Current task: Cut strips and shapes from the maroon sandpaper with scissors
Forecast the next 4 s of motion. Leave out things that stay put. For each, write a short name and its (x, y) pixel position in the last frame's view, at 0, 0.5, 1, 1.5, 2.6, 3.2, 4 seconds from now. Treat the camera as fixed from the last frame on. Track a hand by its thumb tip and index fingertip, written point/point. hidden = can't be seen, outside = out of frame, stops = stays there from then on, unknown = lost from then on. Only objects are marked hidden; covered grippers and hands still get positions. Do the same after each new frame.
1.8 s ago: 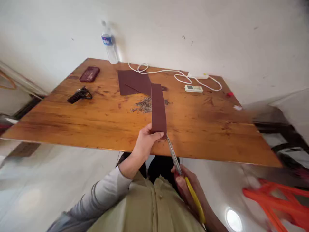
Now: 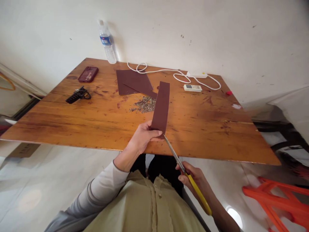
wide maroon sandpaper strip: (162, 108) (160, 108) (159, 108) (156, 106) (161, 106) (162, 109) (159, 111)
right hand: (174, 173)/(176, 174) (179, 176)/(171, 170) (173, 173)/(173, 171) (173, 173)/(171, 166) (177, 173)/(174, 165) (175, 172)/(178, 172) (178, 174)/(168, 169)

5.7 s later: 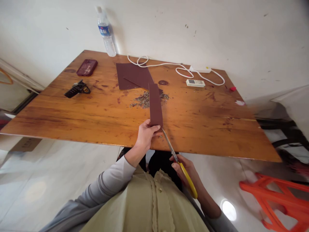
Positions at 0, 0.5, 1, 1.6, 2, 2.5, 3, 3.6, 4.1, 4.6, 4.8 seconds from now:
wide maroon sandpaper strip: (155, 106) (158, 105) (161, 106) (163, 103) (163, 105) (164, 108) (158, 104) (155, 105) (152, 107) (173, 114) (182, 141)
scissors with red and yellow handles: (179, 162) (180, 163) (184, 164) (184, 164) (184, 164) (184, 166) (178, 167) (175, 166) (172, 168) (187, 166) (195, 165)
left hand: (163, 126)/(158, 124) (162, 127)/(158, 124) (164, 128)/(160, 124) (165, 129)/(160, 125) (165, 129)/(161, 125) (165, 129)/(161, 125) (165, 127)/(159, 124) (165, 126)/(158, 125) (162, 128)/(155, 126) (154, 133)/(156, 136) (154, 141)/(158, 146)
right hand: (169, 161)/(170, 162) (173, 164)/(170, 160) (174, 167)/(173, 161) (175, 165)/(174, 161) (175, 166)/(174, 162) (173, 167)/(177, 166) (172, 167)/(167, 162) (165, 164)/(167, 162) (163, 166)/(165, 166) unknown

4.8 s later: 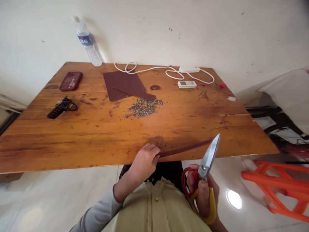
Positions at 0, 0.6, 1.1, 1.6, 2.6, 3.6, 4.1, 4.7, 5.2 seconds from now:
wide maroon sandpaper strip: (183, 149) (170, 124) (176, 136) (163, 114) (157, 125) stops
scissors with red and yellow handles: (202, 176) (181, 150) (180, 144) (179, 146) (179, 180) (178, 179) (180, 177) stops
left hand: (155, 153)/(159, 158) (148, 137)/(153, 139) (149, 141)/(156, 142) (151, 136)/(153, 137) (165, 144)/(159, 139) (160, 144)/(157, 139) (162, 146)/(159, 140) stops
right hand: (198, 178)/(190, 169) (186, 145)/(171, 147) (181, 139)/(171, 142) (179, 144)/(169, 145) (176, 180)/(167, 176) (172, 181)/(168, 175) (172, 179)/(169, 173) (174, 177)/(174, 169) (172, 176)/(173, 171)

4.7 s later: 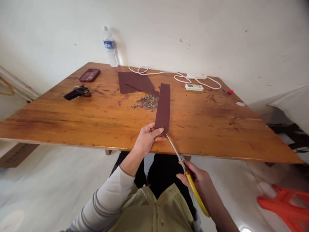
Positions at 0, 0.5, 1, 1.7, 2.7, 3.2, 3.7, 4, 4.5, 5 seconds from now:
scissors with red and yellow handles: (186, 171) (184, 172) (179, 172) (180, 171) (189, 170) (190, 170) (189, 171) (186, 170) (179, 171) (180, 171)
right hand: (176, 172)/(177, 166) (175, 171)/(176, 168) (170, 171)/(168, 168) (170, 170)/(169, 170) (179, 171)/(177, 167) (180, 170)/(181, 171) (180, 171)/(180, 172) (182, 172)/(174, 169) (170, 171)/(169, 169) (171, 172)/(172, 171)

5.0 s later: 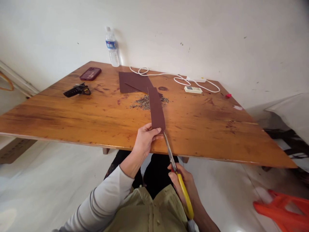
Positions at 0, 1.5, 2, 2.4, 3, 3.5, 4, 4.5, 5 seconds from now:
scissors with red and yellow handles: (176, 171) (186, 170) (183, 171) (175, 171) (176, 172) (181, 171) (185, 171) stops
right hand: (167, 172)/(168, 172) (176, 170)/(177, 169) (176, 172)/(171, 168) (167, 172)/(165, 167) (166, 172)/(166, 171) (173, 174)/(170, 167) (176, 171)/(174, 166) (175, 170)/(176, 168) (176, 172)/(176, 169)

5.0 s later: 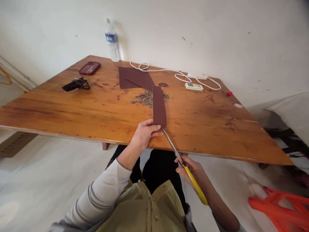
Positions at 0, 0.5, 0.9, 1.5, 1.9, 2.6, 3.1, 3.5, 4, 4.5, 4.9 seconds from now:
wide maroon sandpaper strip: (159, 106) (156, 104) (154, 103) (154, 103) (156, 105) (158, 104) (159, 109) (157, 106) stops
scissors with red and yellow handles: (183, 165) (174, 167) (173, 166) (176, 167) (180, 166) (184, 164) (183, 165) (174, 168) (174, 167) (178, 168) (181, 166)
right hand: (174, 167)/(175, 164) (165, 166)/(164, 162) (165, 168)/(164, 163) (168, 169)/(166, 164) (172, 167)/(170, 161) (175, 165)/(174, 161) (174, 166)/(175, 165) (169, 168)/(164, 163) (165, 167)/(163, 166) (171, 171)/(167, 163) (174, 169)/(171, 161)

